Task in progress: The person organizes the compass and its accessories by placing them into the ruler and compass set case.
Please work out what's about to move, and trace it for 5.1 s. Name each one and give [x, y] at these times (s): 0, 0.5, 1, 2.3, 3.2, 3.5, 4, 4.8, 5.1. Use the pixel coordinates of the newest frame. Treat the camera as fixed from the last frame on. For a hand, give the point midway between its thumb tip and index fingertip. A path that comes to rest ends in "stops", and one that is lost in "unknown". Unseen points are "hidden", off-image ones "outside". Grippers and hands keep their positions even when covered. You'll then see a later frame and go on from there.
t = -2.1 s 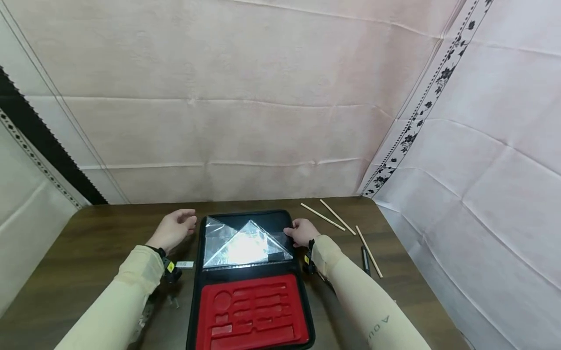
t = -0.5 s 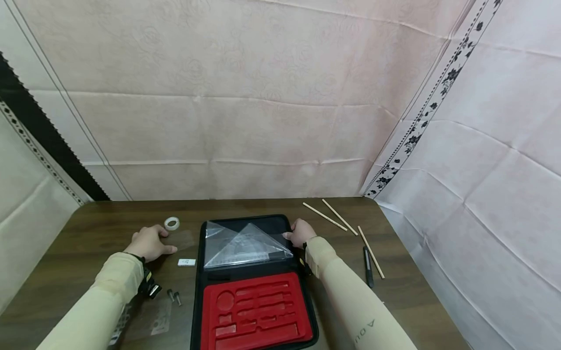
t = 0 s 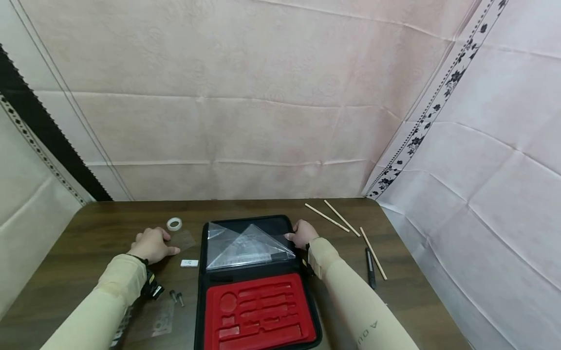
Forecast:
small metal erasing shield: [181, 240] [180, 241] [202, 225] [247, 221] [241, 215] [237, 215] [236, 219] [234, 227] [235, 230]
left hand: [171, 244] [170, 245] [198, 215] [237, 217] [229, 211] [225, 212] [224, 216] [223, 225] [223, 230]

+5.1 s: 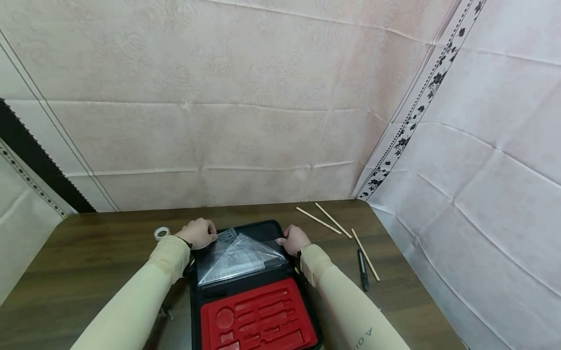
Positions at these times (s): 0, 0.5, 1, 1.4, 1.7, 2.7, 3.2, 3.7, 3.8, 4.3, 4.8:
small metal erasing shield: [225, 237] [227, 237] [225, 235] [224, 239] [222, 240] [223, 250] [224, 248] [223, 245] [222, 246] hidden hidden
left hand: [214, 237] [220, 236] [218, 233] [219, 231] [219, 232] [214, 244] [217, 239] [216, 239] [214, 237] [169, 240] [140, 268]

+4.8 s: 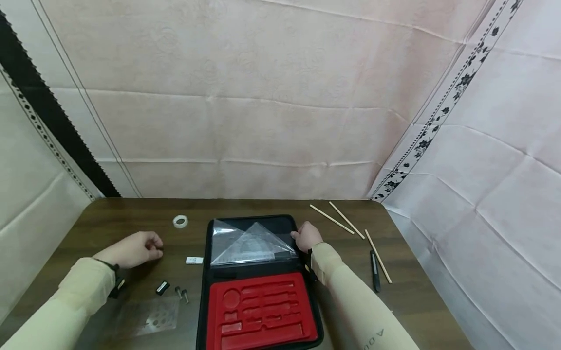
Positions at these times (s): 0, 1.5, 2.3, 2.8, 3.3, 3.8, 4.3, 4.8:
clear plastic stencil template: [148, 317] [155, 309] [157, 305] [158, 303] [179, 265] [198, 233] [214, 205] [238, 209]
left hand: [160, 253] [145, 310] [146, 306] [145, 305] [125, 287] [157, 239] [207, 199] [225, 200]

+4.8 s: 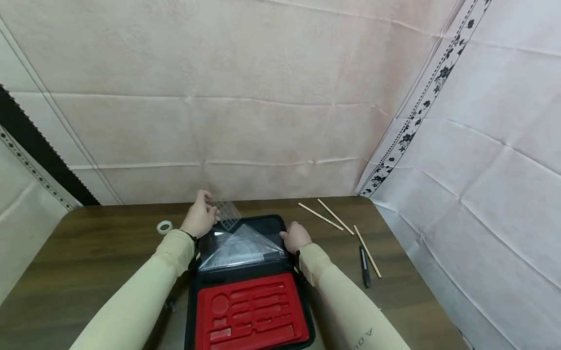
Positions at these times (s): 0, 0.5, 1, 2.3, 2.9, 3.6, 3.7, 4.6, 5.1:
clear plastic stencil template: [224, 211] [227, 215] [224, 216] [219, 220] [222, 230] [223, 235] [223, 235] [225, 238] [224, 240]
left hand: [211, 203] [215, 211] [217, 210] [213, 211] [216, 222] [216, 229] stops

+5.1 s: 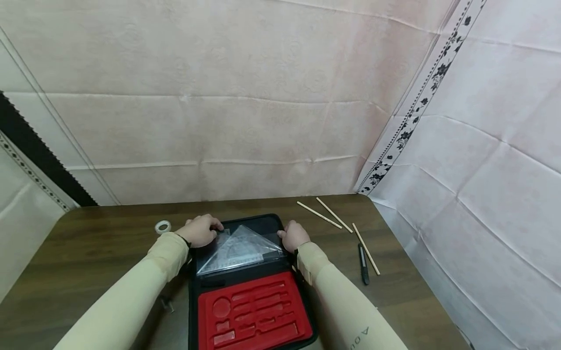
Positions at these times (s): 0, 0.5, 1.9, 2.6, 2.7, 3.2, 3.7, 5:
black compass set case with red tray: [248, 281] [247, 282] [249, 279] [245, 267] [245, 267] [250, 257] stops
small black pencil sharpener: hidden hidden hidden hidden hidden [177, 247] [210, 251] [224, 283]
left hand: [216, 232] [179, 234] [149, 262] [157, 251] [157, 251] [179, 251] [212, 256] [226, 288]

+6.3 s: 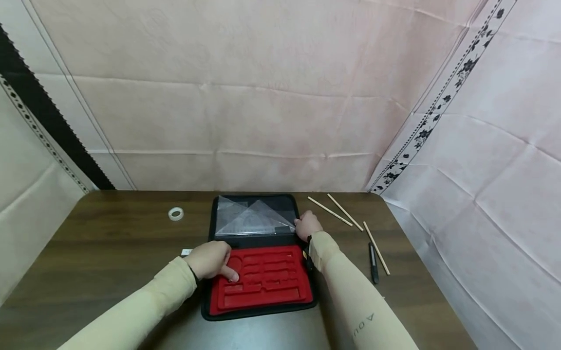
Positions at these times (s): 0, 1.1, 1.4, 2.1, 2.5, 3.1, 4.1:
white tape roll: [175, 213] [179, 213] [178, 216] [177, 213] [177, 211] [214, 237] [234, 261]
left hand: [230, 274] [181, 212] [180, 217] [177, 214] [175, 211] [216, 241] [237, 265]

